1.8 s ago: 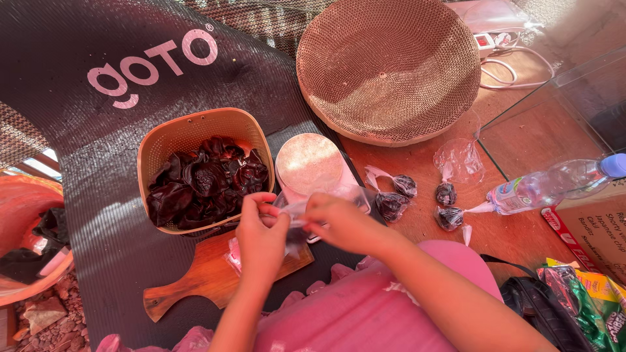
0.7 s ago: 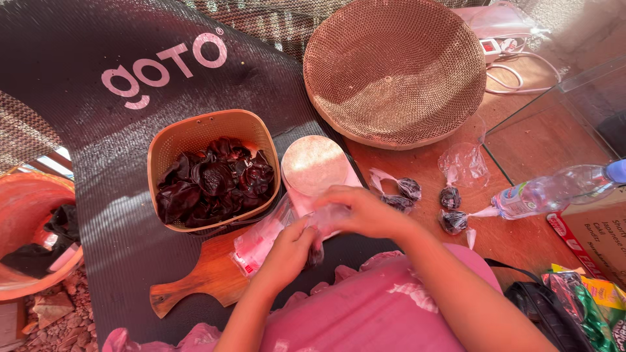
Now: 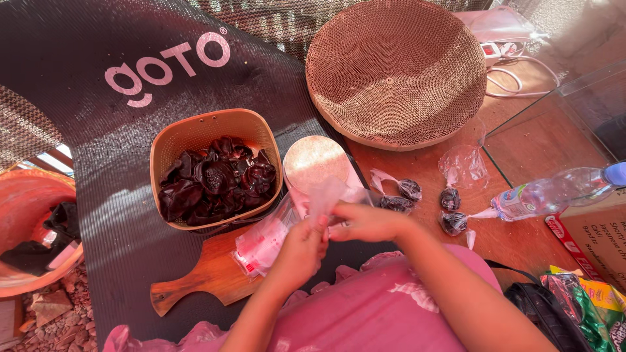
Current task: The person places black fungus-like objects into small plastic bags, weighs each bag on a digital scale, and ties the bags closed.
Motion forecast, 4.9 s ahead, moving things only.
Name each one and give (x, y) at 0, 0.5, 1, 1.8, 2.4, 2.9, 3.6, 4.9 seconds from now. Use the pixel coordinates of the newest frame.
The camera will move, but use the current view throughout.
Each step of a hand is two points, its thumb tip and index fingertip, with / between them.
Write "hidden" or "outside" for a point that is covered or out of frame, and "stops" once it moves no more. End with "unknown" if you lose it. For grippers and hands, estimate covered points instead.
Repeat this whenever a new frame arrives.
small clear bag of black fungus: (322, 215) (336, 178) (336, 238) (318, 234) (302, 224) (321, 221) (343, 230) (449, 245)
left hand: (324, 221)/(330, 237) (305, 211)/(324, 217) (311, 233)/(322, 216) (312, 222)/(305, 210) (300, 216)/(287, 201) (303, 224)/(304, 208) (293, 209)/(295, 210) (283, 257)/(281, 258)
right hand: (330, 237)/(320, 221) (323, 211)/(334, 197) (323, 195)/(320, 196) (321, 221)/(321, 215) (309, 221)/(292, 198) (316, 214)/(314, 207) (332, 216)/(328, 218) (293, 145)/(291, 129)

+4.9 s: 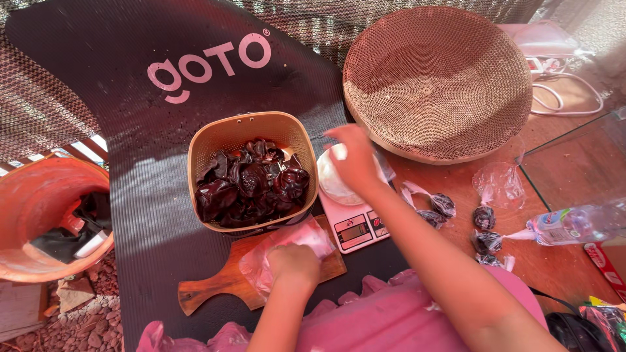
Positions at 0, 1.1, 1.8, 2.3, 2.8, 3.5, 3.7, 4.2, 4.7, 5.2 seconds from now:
large piece of black fungus: hidden (350, 179) (337, 208) (351, 178) (381, 151) (362, 179) (362, 184) (379, 178) (388, 176) (458, 139)
crumpled clear plastic liner: hidden hidden hidden hidden hidden (346, 149) (346, 149) (344, 164) (374, 195) (363, 156)
pack of plastic bags with red label: (284, 250) (310, 259) stops
left hand: (309, 261)/(305, 262) (303, 195)/(301, 183) (320, 208)/(319, 202) (308, 207)/(307, 198) (306, 203)/(303, 195) (291, 227)/(295, 227) (298, 236)/(302, 234) (336, 206)/(339, 181) (364, 194)/(369, 166) (353, 171)/(350, 155)
right hand: (328, 150)/(327, 133) (378, 153)/(353, 146) (340, 208)/(337, 186) (356, 188)/(357, 172) (380, 159)/(383, 141) (362, 190)/(363, 167) (355, 203)/(363, 183) (388, 168)/(382, 168) (396, 157)/(388, 152) (480, 135)/(463, 120)

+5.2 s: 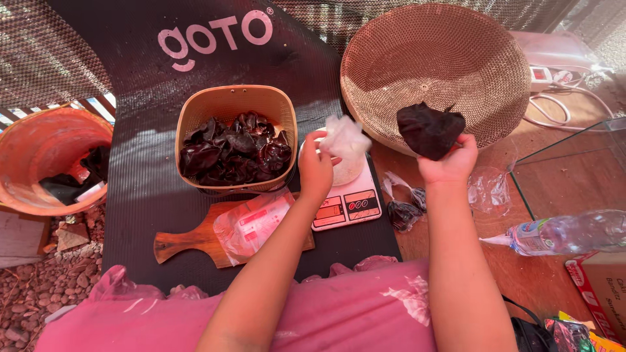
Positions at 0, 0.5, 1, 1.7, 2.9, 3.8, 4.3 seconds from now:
large piece of black fungus: (429, 129) (402, 137) (380, 142) (336, 146) (332, 151) stops
crumpled clear plastic liner: (343, 140) (338, 159) (339, 148) (340, 132) stops
pack of plastic bags with red label: (256, 224) (256, 224) (256, 224) (256, 224) (241, 220) (265, 219) (259, 225)
left hand: (329, 152)/(328, 136) (326, 161)/(317, 145) (332, 181)/(332, 158) (328, 195)/(328, 178) (281, 218)/(279, 205) (282, 198)/(274, 181) (298, 203)/(291, 206)
right hand: (458, 131)/(445, 114) (431, 129)/(415, 120) (407, 131)/(397, 123) (344, 154)/(357, 139) (288, 208)/(293, 197) (342, 185)/(337, 186) (319, 181)/(308, 186)

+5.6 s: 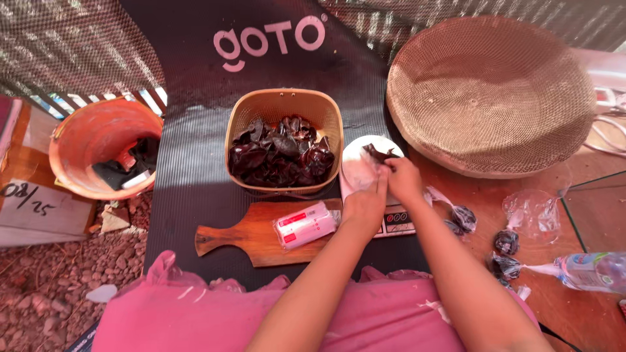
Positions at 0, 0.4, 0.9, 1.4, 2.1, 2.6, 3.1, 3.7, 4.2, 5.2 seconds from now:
large piece of black fungus: (379, 155) (399, 152) (456, 155) (469, 157) (350, 198) (325, 191) (327, 206) (341, 209) (336, 205) (341, 201)
crumpled clear plastic liner: (360, 171) (370, 161) (376, 150) (382, 138) (375, 136) stops
small clear plastic bag: hidden hidden hidden hidden hidden hidden hidden (343, 229) (341, 232) (343, 204)
left hand: (373, 202)/(380, 168) (374, 198)/(380, 177) (369, 188)/(372, 164) (374, 185)/(373, 166) (331, 191)/(335, 193) (318, 177)/(323, 177) (322, 185)/(317, 188) (334, 203)/(334, 193) (327, 189)/(327, 188) (342, 185)/(334, 170)
right hand: (381, 165)/(388, 160) (409, 157)/(405, 158) (479, 150)/(479, 128) (488, 152)/(489, 135) (353, 210)/(346, 195) (330, 210)/(327, 194) (329, 233)/(323, 205) (357, 234)/(342, 207) (338, 227)/(337, 212) (352, 206)/(353, 202)

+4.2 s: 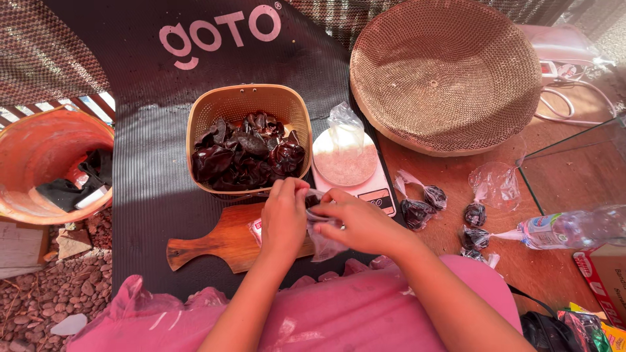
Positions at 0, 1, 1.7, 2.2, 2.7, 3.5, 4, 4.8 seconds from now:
large piece of black fungus: (315, 205) (320, 201) (327, 229) (339, 230) (330, 204) (332, 258) (326, 250) (324, 209)
small clear plastic bag: (324, 233) (323, 205) (329, 231) (340, 229) (326, 205) (339, 245) (330, 235) (343, 195)
left hand: (303, 190)/(303, 188) (319, 186)/(309, 169) (326, 200)/(315, 203) (330, 204)/(334, 197) (323, 193)/(325, 177) (345, 227)/(351, 239) (341, 207)/(352, 228) (344, 212)/(336, 202)
right hand: (320, 229)/(317, 213) (332, 205)/(332, 200) (344, 210)/(352, 204) (343, 204)/(349, 195) (340, 188)/(344, 191) (360, 189)/(353, 190) (345, 197)/(338, 194) (340, 197)/(328, 199)

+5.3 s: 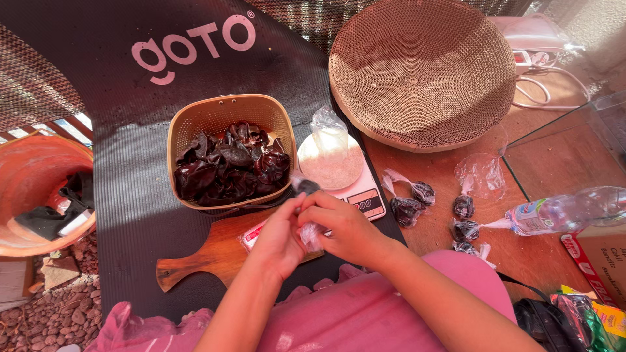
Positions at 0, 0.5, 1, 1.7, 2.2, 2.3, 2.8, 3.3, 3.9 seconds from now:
large piece of black fungus: (307, 187) (336, 240) (327, 239) (316, 238) (325, 230) (325, 231) (330, 222) (333, 230) (339, 231)
small clear plastic bag: (306, 200) (336, 228) (318, 218) (317, 239) (324, 229) (323, 229) (326, 219) (331, 230) (337, 231)
left hand: (298, 194)/(313, 197) (317, 219)/(332, 204) (319, 226)/(307, 202) (301, 207)/(295, 190) (307, 209)/(299, 187) (312, 211)/(301, 184) (310, 214)/(311, 177) (313, 207)/(318, 202) (306, 199)/(309, 201)
right hand: (311, 234)/(304, 223) (336, 185)/(332, 176) (328, 225)/(326, 211) (317, 220)/(307, 214) (322, 216)/(314, 188) (323, 214)/(333, 169) (322, 205)/(321, 198) (320, 209)/(323, 203) (326, 211)/(321, 207)

